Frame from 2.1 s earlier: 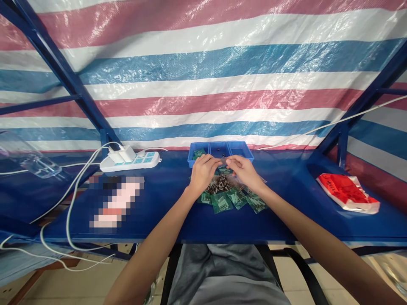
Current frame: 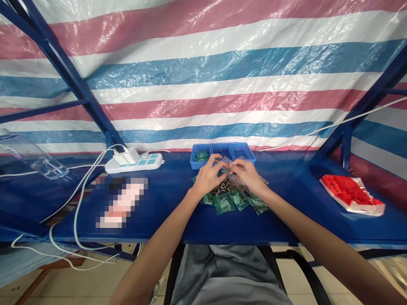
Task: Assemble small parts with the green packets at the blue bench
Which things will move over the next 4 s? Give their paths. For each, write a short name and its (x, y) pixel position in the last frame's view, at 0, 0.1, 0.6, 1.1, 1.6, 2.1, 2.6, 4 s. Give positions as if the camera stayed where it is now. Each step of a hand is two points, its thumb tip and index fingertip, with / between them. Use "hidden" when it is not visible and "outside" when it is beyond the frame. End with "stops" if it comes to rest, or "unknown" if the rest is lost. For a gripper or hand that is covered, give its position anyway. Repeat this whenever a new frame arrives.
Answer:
small clear plastic packet: (228, 164) (229, 166) (229, 166) (244, 157) stops
left hand: (228, 174)/(227, 169) (232, 176)/(227, 169) (224, 167)/(227, 162) (220, 165)/(223, 160) (213, 170)/(217, 168) (216, 169)/(219, 170) (212, 169)/(218, 169) (215, 169)/(219, 170)
right hand: (229, 164)/(230, 170) (230, 164)/(231, 171) (230, 164)/(229, 169) (246, 158)/(243, 153) (233, 172)/(230, 172) (235, 170)/(229, 172) (232, 171)/(228, 172) (225, 176)/(223, 181)

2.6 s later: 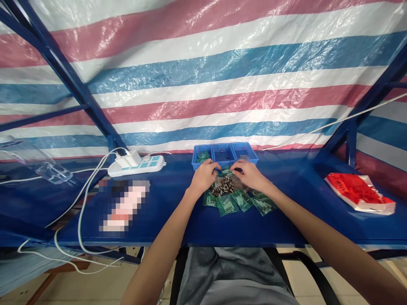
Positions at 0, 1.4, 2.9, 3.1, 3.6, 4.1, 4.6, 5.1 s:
left hand: (213, 169)/(220, 169) (217, 169)/(221, 170) (223, 170)/(224, 172) (223, 171)/(223, 173) (226, 170)/(225, 173) (228, 170)/(226, 171) (226, 168)/(228, 166) (229, 169)/(227, 170)
right hand: (234, 171)/(230, 172) (226, 176)/(225, 181) (227, 170)/(226, 171) (227, 169)/(226, 172) (229, 168)/(228, 172) (231, 169)/(226, 171) (230, 168)/(229, 172) (232, 166)/(226, 168)

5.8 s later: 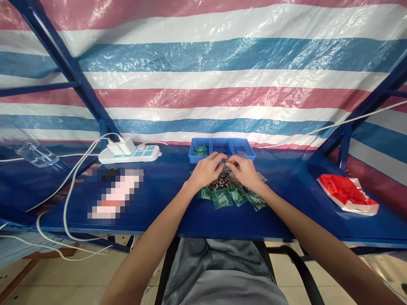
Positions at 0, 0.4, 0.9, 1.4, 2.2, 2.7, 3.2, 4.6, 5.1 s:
small dark metal part: (226, 161) (226, 161) (224, 163) (226, 151) hidden hidden hidden hidden hidden
green packet: hidden hidden hidden (226, 166) (226, 166) (226, 164) (226, 159) (228, 158) (227, 154)
left hand: (224, 164)/(227, 160) (225, 164)/(224, 164) (224, 163)/(222, 167) (220, 158)/(219, 158) (223, 166)/(221, 165) (224, 168)/(221, 172) (219, 164)/(224, 163) (221, 161)/(227, 156) (215, 161)/(228, 151)
right hand: (227, 163)/(227, 167) (229, 161)/(226, 162) (227, 166)/(224, 166) (226, 152)/(227, 155) (231, 169)/(230, 172) (232, 169)/(229, 169) (234, 160)/(230, 161) (232, 157)/(228, 164) (237, 160)/(231, 156)

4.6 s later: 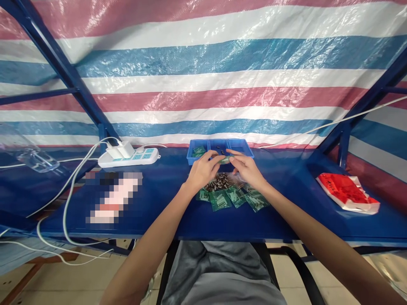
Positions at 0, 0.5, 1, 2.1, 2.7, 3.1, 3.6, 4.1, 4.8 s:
green packet: (225, 159) (224, 156) (224, 160) (223, 156) (226, 162) (225, 163) (213, 149) (201, 152) (200, 152)
left hand: (218, 163)/(224, 157) (212, 163)/(225, 153) (219, 160)/(222, 158) (217, 161)/(220, 153) (219, 164)/(223, 161) (222, 172)/(227, 158) (207, 154)/(207, 143) (200, 154)/(202, 150) (211, 166)/(215, 167)
right hand: (229, 159)/(226, 166) (234, 161)/(228, 158) (228, 161)/(229, 164) (227, 161)/(226, 160) (229, 162)/(229, 159) (225, 162)/(230, 169) (227, 166)/(218, 158) (224, 174)/(220, 177) (226, 173)/(223, 177)

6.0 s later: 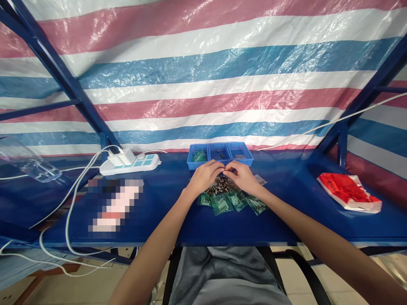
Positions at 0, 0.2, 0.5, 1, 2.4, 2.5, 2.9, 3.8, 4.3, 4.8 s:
left hand: (222, 168)/(225, 169) (222, 171)/(225, 169) (224, 172)/(223, 173) (224, 170)/(223, 173) (225, 171)/(223, 172) (225, 170)/(223, 173) (223, 168)/(221, 172) (215, 171)/(219, 170) (212, 174)/(212, 169) (212, 179)/(213, 173)
right hand: (224, 171)/(225, 174) (224, 170)/(226, 173) (224, 169)/(226, 171) (225, 170)/(224, 172) (227, 166)/(225, 169) (227, 167)/(224, 170) (225, 169)/(226, 174) (228, 166)/(227, 165) (223, 177)/(219, 175) (218, 186)/(213, 179)

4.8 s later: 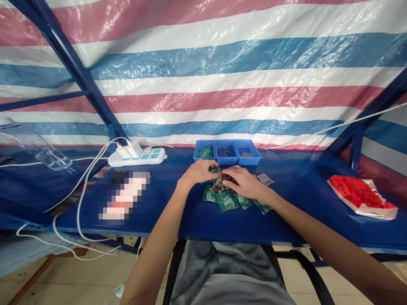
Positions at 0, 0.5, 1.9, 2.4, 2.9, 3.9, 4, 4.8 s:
green packet: (215, 170) (217, 172) (230, 162) (232, 161) (233, 157) stops
left hand: (218, 175)/(219, 169) (216, 170)/(215, 172) (222, 160)/(227, 158) (225, 162)/(230, 159) (230, 167)/(230, 161) (227, 159)/(229, 151) (227, 160)/(230, 152) (229, 163)/(228, 150)
right hand: (225, 182)/(219, 175) (226, 180)/(222, 179) (233, 164)/(236, 162) (233, 165)/(234, 168) (235, 162)/(240, 168) (242, 156)/(236, 163) (240, 157)/(235, 160) (235, 160)/(240, 170)

